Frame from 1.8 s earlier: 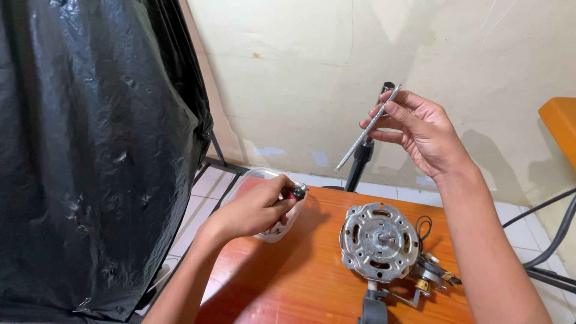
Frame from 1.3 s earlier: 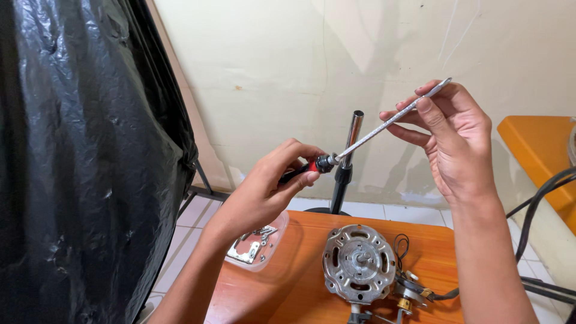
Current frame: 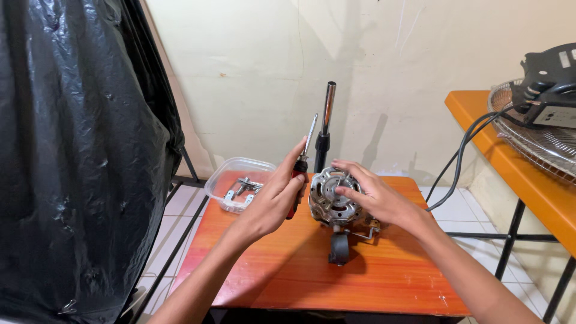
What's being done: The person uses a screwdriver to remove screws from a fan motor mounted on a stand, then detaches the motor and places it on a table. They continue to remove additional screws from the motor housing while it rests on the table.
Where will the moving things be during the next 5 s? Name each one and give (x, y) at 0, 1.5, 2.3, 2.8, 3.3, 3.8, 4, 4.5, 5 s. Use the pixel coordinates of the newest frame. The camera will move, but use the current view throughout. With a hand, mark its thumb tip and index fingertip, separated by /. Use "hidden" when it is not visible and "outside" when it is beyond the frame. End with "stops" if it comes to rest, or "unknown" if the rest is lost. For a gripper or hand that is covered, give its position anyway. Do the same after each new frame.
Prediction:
red and black screwdriver handle: (296, 186) (282, 199) (283, 201) (284, 203) (275, 201) (266, 191) (271, 193) (270, 199) (262, 190)
metal screwdriver shaft: (311, 134) (318, 188) (320, 192) (320, 195) (313, 193) (308, 189) (310, 188) (310, 193) (310, 188)
metal fan motor: (338, 195) (349, 187) (352, 185) (351, 185) stops
left hand: (300, 179)/(304, 140) (294, 203)/(303, 190) (293, 206)/(300, 193) (293, 209)/(303, 195) (292, 203)/(287, 195) (279, 199)/(283, 183) (283, 200)/(284, 186) (290, 205)/(289, 194) (271, 198)/(273, 176)
right hand: (335, 188)/(331, 164) (361, 162)/(353, 155) (368, 163)/(359, 158) (367, 164)/(359, 157) (361, 167)/(363, 158) (356, 169)/(360, 156) (355, 170)/(363, 160) (355, 171)/(353, 157) (353, 173)/(356, 158)

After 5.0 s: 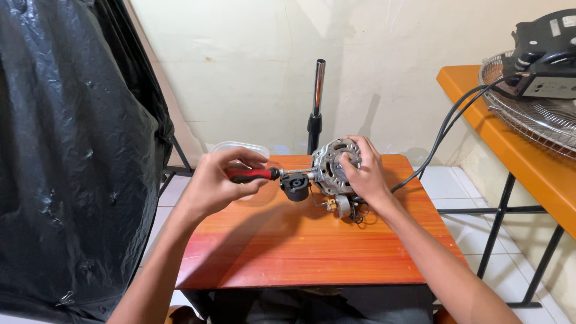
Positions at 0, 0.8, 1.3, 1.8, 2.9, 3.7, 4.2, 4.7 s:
red and black screwdriver handle: (251, 174) (261, 159) (256, 160) (260, 162) (252, 160) (255, 162) (269, 168) (282, 161)
metal screwdriver shaft: (300, 170) (311, 159) (304, 163) (308, 160) (300, 163) (306, 163) (318, 156) (331, 151)
metal fan motor: (338, 167) (347, 163) (344, 166) (346, 163) (340, 164) (343, 165) (354, 163) (358, 165)
left hand: (260, 181)/(262, 159) (261, 159)/(250, 150) (240, 152)/(234, 152) (242, 153)/(241, 158) (233, 149)/(237, 153) (250, 160)/(240, 159) (270, 172)/(257, 159) (278, 165)/(271, 159)
right hand: (344, 154)/(346, 139) (356, 151)/(359, 142) (351, 154)/(356, 142) (355, 151)/(362, 140) (348, 154)/(352, 141) (353, 157)/(341, 135) (364, 158)/(346, 135) (351, 168)/(346, 147)

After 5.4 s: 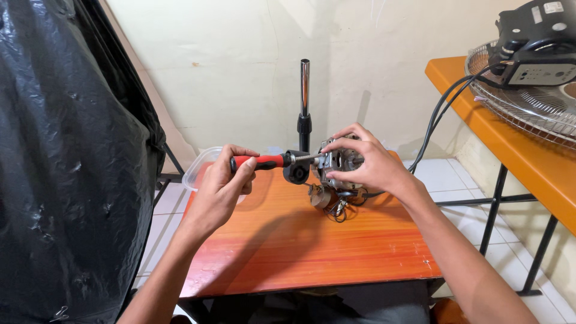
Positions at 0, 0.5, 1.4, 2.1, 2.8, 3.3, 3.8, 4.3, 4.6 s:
left hand: (251, 159)/(253, 163) (243, 152)/(242, 148) (236, 154)/(242, 150) (240, 147)/(241, 147) (237, 145)/(242, 153) (242, 144)/(252, 154) (244, 149)/(237, 158) (239, 144)/(238, 149) (239, 149)/(234, 145)

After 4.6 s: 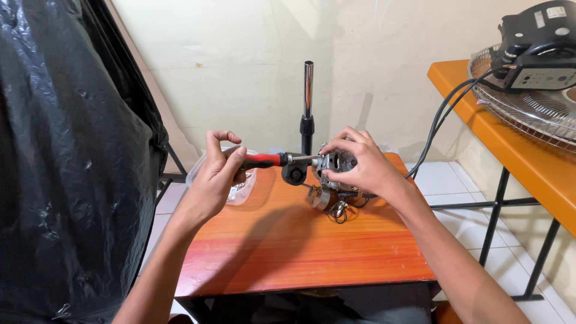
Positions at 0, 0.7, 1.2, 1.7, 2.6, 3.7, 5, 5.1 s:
red and black screwdriver handle: (257, 160) (257, 164) (254, 156) (255, 160) (264, 165) (301, 175) (200, 172) (202, 174)
metal screwdriver shaft: (306, 157) (305, 159) (305, 156) (305, 157) (311, 157) (327, 144) (212, 133) (215, 134)
metal fan motor: (340, 167) (340, 167) (339, 166) (339, 167) (348, 170) (362, 173) (352, 170) (352, 170)
left hand: (242, 149)/(237, 146) (254, 149)/(241, 147) (255, 159)/(240, 148) (248, 157)/(234, 146) (267, 164)/(269, 156) (322, 178)/(317, 163) (222, 170)/(219, 167) (223, 171)/(221, 169)
right hand: (325, 175)/(324, 156) (326, 175)/(323, 156) (325, 175)/(324, 153) (325, 176)/(323, 154) (333, 157)/(330, 151) (355, 155)/(351, 150) (247, 195)/(231, 184) (256, 201)/(241, 193)

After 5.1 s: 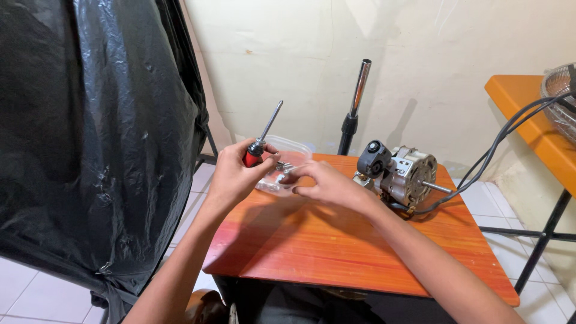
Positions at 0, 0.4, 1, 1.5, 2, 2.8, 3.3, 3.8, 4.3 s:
red and black screwdriver handle: (253, 157) (270, 164) (286, 179) (284, 177) (283, 174) (261, 163) (232, 154) (236, 153) (246, 145)
metal screwdriver shaft: (272, 119) (304, 138) (323, 165) (320, 162) (316, 157) (281, 135) (241, 120) (247, 120) (263, 106)
clear plastic container of hardware: (281, 167) (307, 197) (306, 194) (299, 187) (299, 187) (295, 187) (272, 165) (272, 165) (280, 163)
left hand: (275, 156)/(272, 154) (292, 165)/(285, 163) (303, 182)/(293, 179) (292, 180)/(289, 176) (294, 178)/(291, 169) (269, 168)/(266, 158) (246, 159)/(241, 150) (249, 159)/(243, 148) (257, 135)/(253, 128)
right hand: (297, 192)/(283, 181) (348, 222)/(325, 217) (320, 222)/(307, 182) (316, 213)/(305, 180) (323, 199)/(314, 185) (295, 189)/(291, 184) (303, 183)/(299, 177) (309, 204)/(302, 198) (338, 194)/(327, 186)

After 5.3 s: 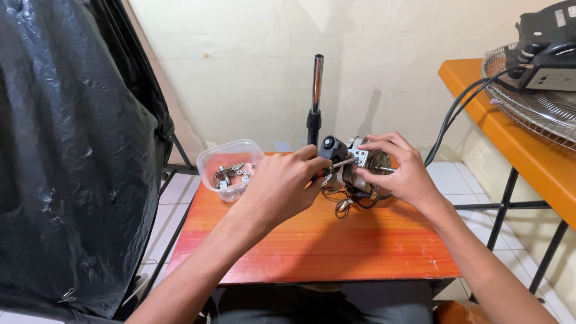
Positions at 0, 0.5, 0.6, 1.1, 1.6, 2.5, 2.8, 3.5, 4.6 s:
red and black screwdriver handle: (314, 176) (314, 176) (313, 171) (320, 120) (346, 114) (351, 128) (334, 126) (327, 128) (324, 126)
metal screwdriver shaft: (342, 163) (345, 166) (346, 164) (354, 152) (360, 153) (361, 153) (354, 151) stops
left hand: (321, 177)/(324, 165) (319, 183)/(326, 169) (318, 180)/(328, 164) (342, 120)/(316, 110) (357, 108)/(350, 95) (358, 94)/(349, 97) (340, 91)/(311, 115) (334, 112)/(307, 100) (316, 114)/(307, 101)

